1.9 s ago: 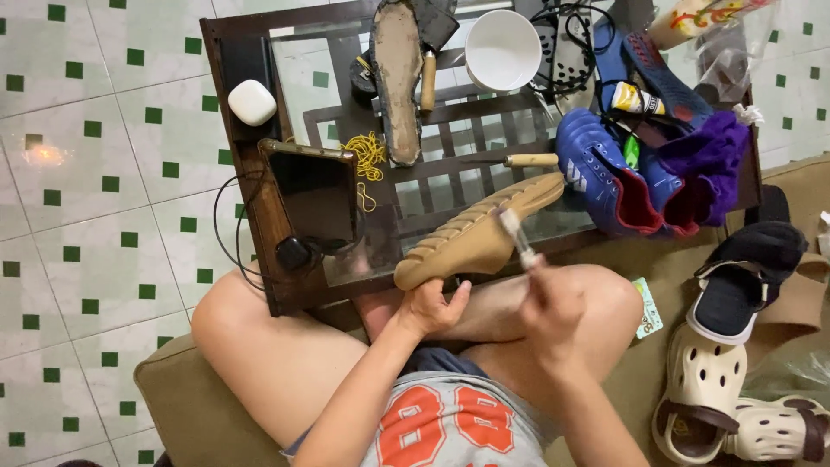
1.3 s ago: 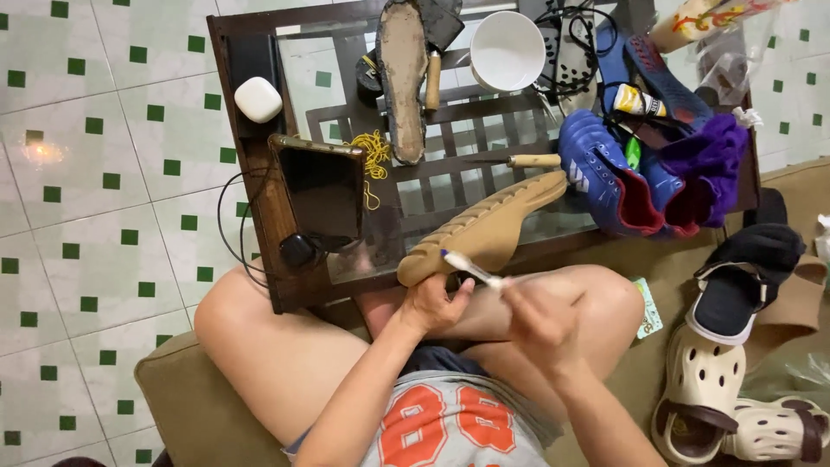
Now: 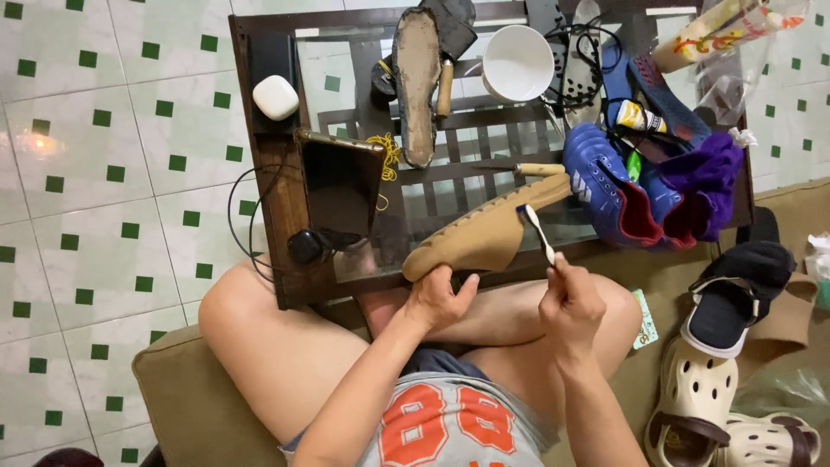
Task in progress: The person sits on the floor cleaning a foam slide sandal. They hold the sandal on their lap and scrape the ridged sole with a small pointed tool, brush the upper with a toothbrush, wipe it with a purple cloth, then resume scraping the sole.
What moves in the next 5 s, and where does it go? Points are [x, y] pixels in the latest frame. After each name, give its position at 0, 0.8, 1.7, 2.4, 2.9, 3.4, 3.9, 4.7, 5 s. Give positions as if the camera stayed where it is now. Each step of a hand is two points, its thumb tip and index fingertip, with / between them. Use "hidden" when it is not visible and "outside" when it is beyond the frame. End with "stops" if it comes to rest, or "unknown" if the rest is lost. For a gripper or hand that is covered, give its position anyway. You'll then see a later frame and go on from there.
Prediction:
tan foam slide sandal: [485, 231] [486, 228] [493, 243] [490, 247] [493, 247] [487, 241] [481, 268] [475, 268] [469, 257]
blue and white toothbrush: [542, 239] [594, 216] [579, 220] [564, 234] [576, 228] [589, 222] [528, 218] [480, 193] [534, 253]
left hand: [479, 281]/[451, 291] [477, 275]/[454, 284] [477, 285]/[466, 284] [480, 286]/[468, 281] [482, 291]/[471, 276] [466, 274]/[450, 283] [495, 266]/[454, 256] [488, 240]/[462, 236] [481, 229]/[451, 230]
right hand: [554, 268]/[553, 261] [594, 242]/[600, 234] [571, 240]/[575, 230] [562, 239]/[563, 229] [563, 241]/[563, 231] [592, 235]/[583, 231] [551, 242]/[549, 233] [517, 207]/[504, 194] [575, 279]/[551, 258]

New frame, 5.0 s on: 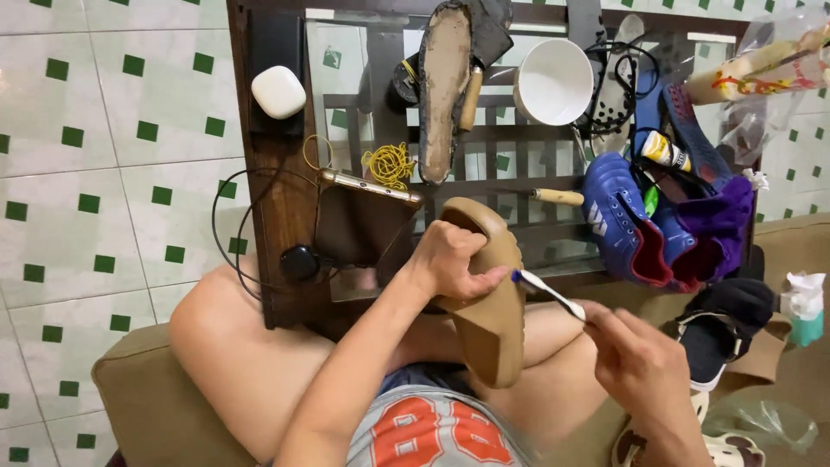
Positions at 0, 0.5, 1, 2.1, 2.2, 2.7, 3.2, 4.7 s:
tan foam slide sandal: [488, 293] [486, 296] [488, 299] [494, 302] [492, 301] [492, 286] [501, 267] [506, 273]
blue and white toothbrush: [555, 294] [562, 300] [548, 374] [565, 320] [565, 366] [681, 324] [599, 185] [553, 191]
left hand: [504, 265]/[470, 260] [482, 245]/[464, 261] [488, 240]/[468, 258] [492, 240]/[477, 257] [491, 241]/[474, 257] [446, 271]/[448, 304] [489, 305]/[473, 297] [487, 303]/[480, 284]
right hand: [595, 328]/[575, 305] [583, 310]/[579, 289] [575, 367]/[573, 372] [573, 322]/[563, 314] [576, 372]/[558, 354] [640, 330]/[645, 311] [573, 188]/[573, 178] unknown

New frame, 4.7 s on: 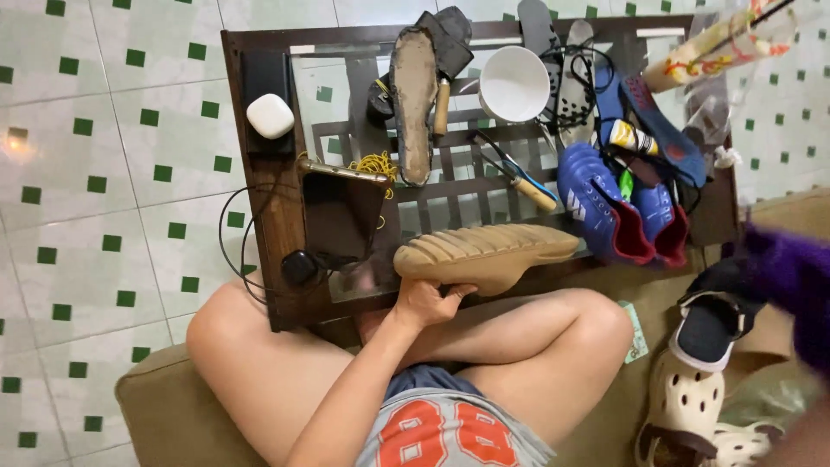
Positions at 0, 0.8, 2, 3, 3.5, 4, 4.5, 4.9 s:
tan foam slide sandal: [485, 256] [486, 256] [483, 251] [467, 239] [472, 223] [472, 219] [465, 229] [463, 230]
purple cloth: hidden [534, 382] [583, 278] [490, 244] [473, 303] [469, 280] [506, 222] [508, 228]
left hand: [470, 286]/[462, 269] [465, 291]/[457, 265] [474, 281]/[453, 281] [418, 238]/[456, 229] [380, 229]/[439, 221] [385, 223]/[432, 223] [448, 239]/[419, 228] [450, 237]/[416, 229]

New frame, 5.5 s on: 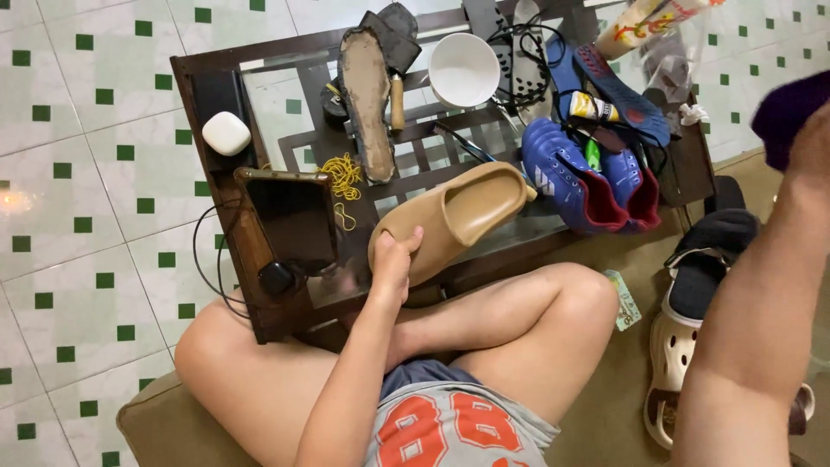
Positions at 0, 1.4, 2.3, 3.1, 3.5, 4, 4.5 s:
purple cloth: [791, 114] [677, 138] stops
wooden-handled pointed awl: hidden hidden [576, 239] [580, 241] [581, 217] [569, 195] [563, 196]
left hand: [416, 230]/[415, 229] [434, 239]/[415, 226] [421, 323]/[419, 308] [428, 302]/[431, 293] [407, 338]/[408, 323] [391, 344]/[384, 316] [398, 326]/[392, 331]
right hand: [801, 99]/[815, 75] [548, 221]/[540, 199] [567, 245]/[575, 221] [565, 234]/[574, 213] [567, 230]/[575, 208] [566, 227]/[571, 206] [565, 229]/[569, 206]

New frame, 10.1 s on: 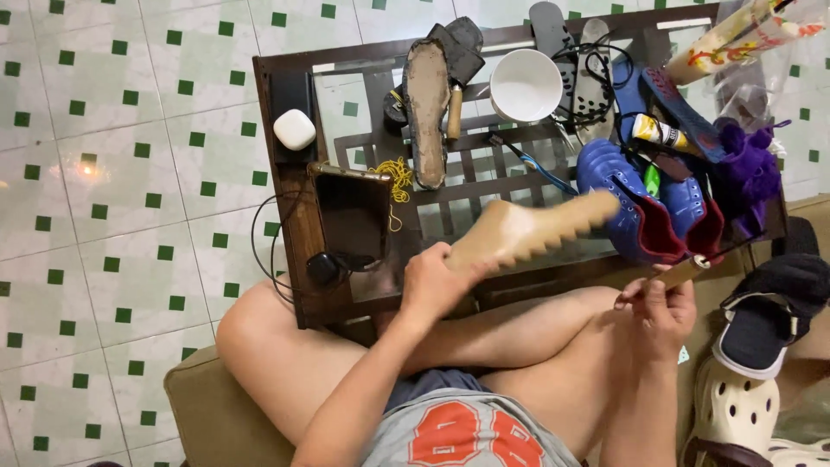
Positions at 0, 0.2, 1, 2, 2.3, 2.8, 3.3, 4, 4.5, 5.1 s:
tan foam slide sandal: [525, 233] [506, 227] [513, 225] [507, 231] stops
wooden-handled pointed awl: [696, 265] [673, 267] [549, 261] [526, 253] [523, 252] [517, 255] [529, 322] [529, 249] [536, 327] [563, 262]
left hand: [486, 264]/[458, 266] [455, 225]/[446, 258] [460, 234]/[454, 222] [460, 237]/[441, 235] [458, 236]/[441, 237] [458, 237]/[438, 237] [450, 239]/[438, 226] [455, 234]/[434, 236] stops
right hand: [653, 281]/[656, 270] [650, 291]/[631, 279] [542, 282]/[547, 263] [522, 270]/[537, 255] [518, 271]/[532, 256] [513, 274]/[523, 262] [531, 342]/[539, 324] [526, 266]/[537, 255] [538, 344]/[547, 327] [558, 283]/[573, 267]

